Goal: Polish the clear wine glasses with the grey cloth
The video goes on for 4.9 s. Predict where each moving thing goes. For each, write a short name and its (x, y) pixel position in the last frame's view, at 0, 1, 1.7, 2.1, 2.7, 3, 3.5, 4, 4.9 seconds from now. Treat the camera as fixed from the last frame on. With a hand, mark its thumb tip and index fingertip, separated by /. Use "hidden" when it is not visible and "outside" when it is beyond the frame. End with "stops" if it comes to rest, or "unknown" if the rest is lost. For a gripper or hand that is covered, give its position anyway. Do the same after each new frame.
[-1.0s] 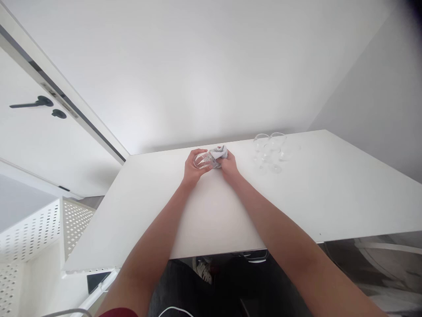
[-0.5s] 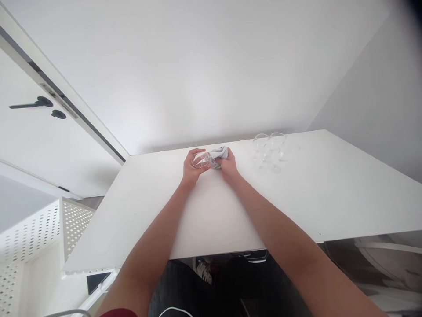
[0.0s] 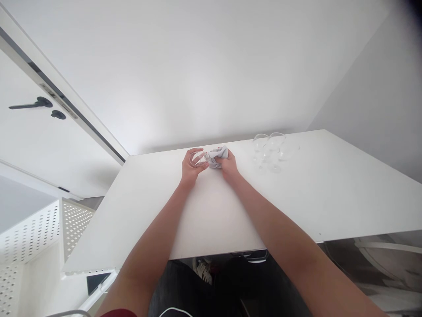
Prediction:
grey cloth: (218, 156) (217, 157) (213, 164) (208, 186) (208, 193) (220, 186) (217, 186) (219, 188) (220, 190)
clear wine glass: (201, 158) (197, 157) (187, 156) (193, 157) (211, 157) (240, 154) (247, 154) stops
left hand: (209, 164)/(201, 151) (206, 160)/(198, 150) (194, 154)/(187, 146) (199, 157)/(190, 146) (202, 159)/(194, 144) (198, 155)/(202, 150) (199, 155)/(205, 161) (207, 161)/(194, 172) (213, 172)/(199, 183)
right hand: (214, 154)/(218, 150) (217, 157)/(217, 154) (209, 159)/(215, 169) (202, 178)/(195, 173) (208, 180)/(209, 174) (223, 178)/(225, 174) (219, 170)/(222, 173) (201, 189)/(213, 190) (204, 195)/(215, 192)

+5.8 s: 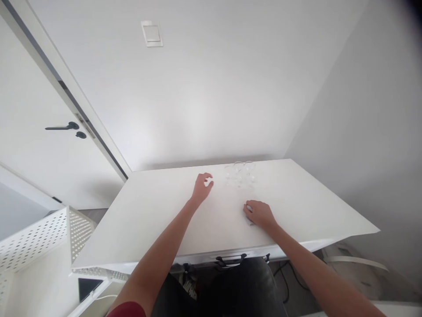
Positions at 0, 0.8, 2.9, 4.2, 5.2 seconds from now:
clear wine glass: (229, 174) hidden (165, 201) (166, 199) (202, 203)
clear wine glass: (239, 173) (244, 178) (153, 203) (151, 199) (151, 199)
clear wine glass: (249, 174) (257, 179) (171, 195) stops
left hand: (214, 180)/(213, 178) (249, 174)/(255, 171) (160, 192)/(165, 189) (165, 208)/(162, 205) (213, 209)/(206, 194)

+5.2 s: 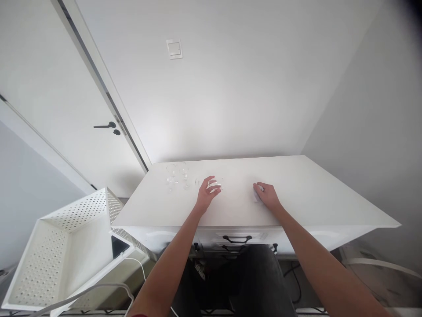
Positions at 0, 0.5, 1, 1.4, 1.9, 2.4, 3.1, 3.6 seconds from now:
grey cloth: (258, 192) (239, 177) (227, 176) (225, 177) (216, 184) (217, 183) (226, 184) (223, 183)
left hand: (220, 189)/(215, 178) (220, 187)/(214, 174) (216, 185)/(211, 175) (214, 183)/(207, 174) (215, 184)/(209, 175) (218, 187)/(212, 174) (212, 182)/(208, 179) (209, 181)/(205, 186)
right hand: (255, 185)/(261, 193) (240, 177)/(240, 174) (229, 178)/(228, 177) (229, 179)/(230, 176) (222, 181)/(221, 175) (217, 193)/(215, 175) (224, 180)/(224, 173) (221, 186)/(220, 172)

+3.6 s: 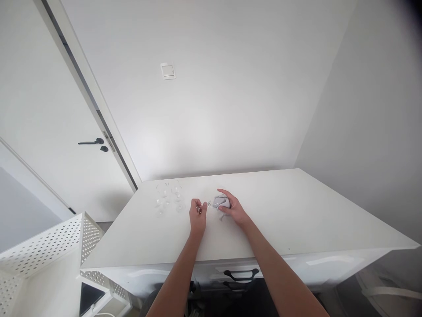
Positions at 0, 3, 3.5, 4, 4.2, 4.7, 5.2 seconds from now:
grey cloth: (222, 203) (219, 208) (218, 206) (227, 201) (231, 199) (226, 196) (226, 203)
right hand: (219, 207)/(218, 191) (217, 211)/(215, 198) (216, 212)/(215, 196) (226, 196)/(226, 190) (232, 193)/(232, 188) (235, 196)/(235, 195) (228, 204)/(224, 193)

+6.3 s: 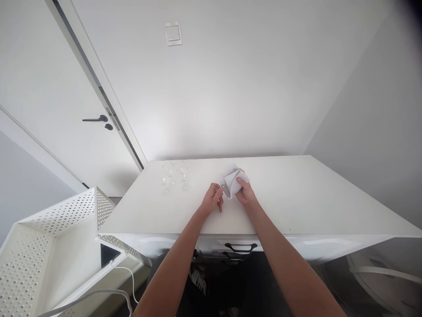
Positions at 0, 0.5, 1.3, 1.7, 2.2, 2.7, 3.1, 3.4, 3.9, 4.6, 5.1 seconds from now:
grey cloth: (235, 180) (235, 180) (236, 179) (226, 184) (230, 184) (222, 200) (221, 198) stops
clear wine glass: (228, 186) (227, 185) (227, 186) (228, 181) (222, 182) (214, 186) (211, 186) stops
left hand: (223, 189)/(221, 191) (222, 189)/(218, 191) (223, 192)/(220, 192) (223, 194)/(222, 191) (214, 184)/(216, 181) (214, 185)/(216, 180) (211, 183)/(212, 178) (212, 183)/(210, 178) (212, 184)/(209, 178) (213, 183)/(213, 181) (211, 183)/(210, 178)
right hand: (238, 179)/(237, 173) (239, 177)/(239, 173) (241, 177)/(242, 173) (227, 185)/(227, 175) (231, 176)/(228, 177) (219, 193)/(215, 193) (221, 189)/(218, 188) (219, 194)/(224, 192) (221, 187)/(225, 187) (220, 196)/(223, 192) (220, 188)/(224, 189)

